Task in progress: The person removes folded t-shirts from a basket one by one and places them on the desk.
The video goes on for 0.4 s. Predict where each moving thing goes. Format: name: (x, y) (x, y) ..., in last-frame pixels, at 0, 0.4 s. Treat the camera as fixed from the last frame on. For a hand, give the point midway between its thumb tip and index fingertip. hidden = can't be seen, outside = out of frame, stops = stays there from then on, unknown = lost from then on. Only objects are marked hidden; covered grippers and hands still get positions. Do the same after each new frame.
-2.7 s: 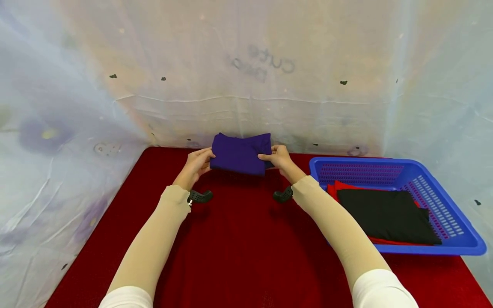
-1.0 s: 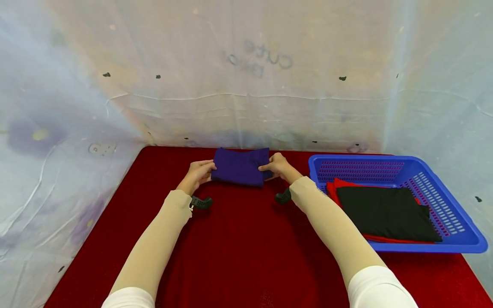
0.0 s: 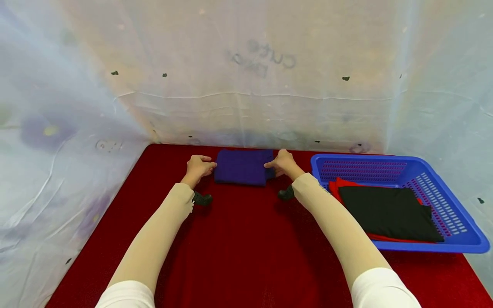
left hand: (210, 162) (215, 152)

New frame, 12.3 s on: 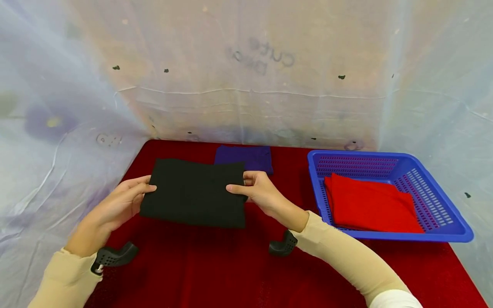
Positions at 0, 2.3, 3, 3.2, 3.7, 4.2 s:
folded black t-shirt: (196, 192) (161, 217) stops
left hand: (156, 184) (130, 213) (124, 209) (123, 203) (127, 186) (144, 169)
right hand: (237, 186) (191, 214) (194, 209) (196, 204) (203, 182) (219, 160)

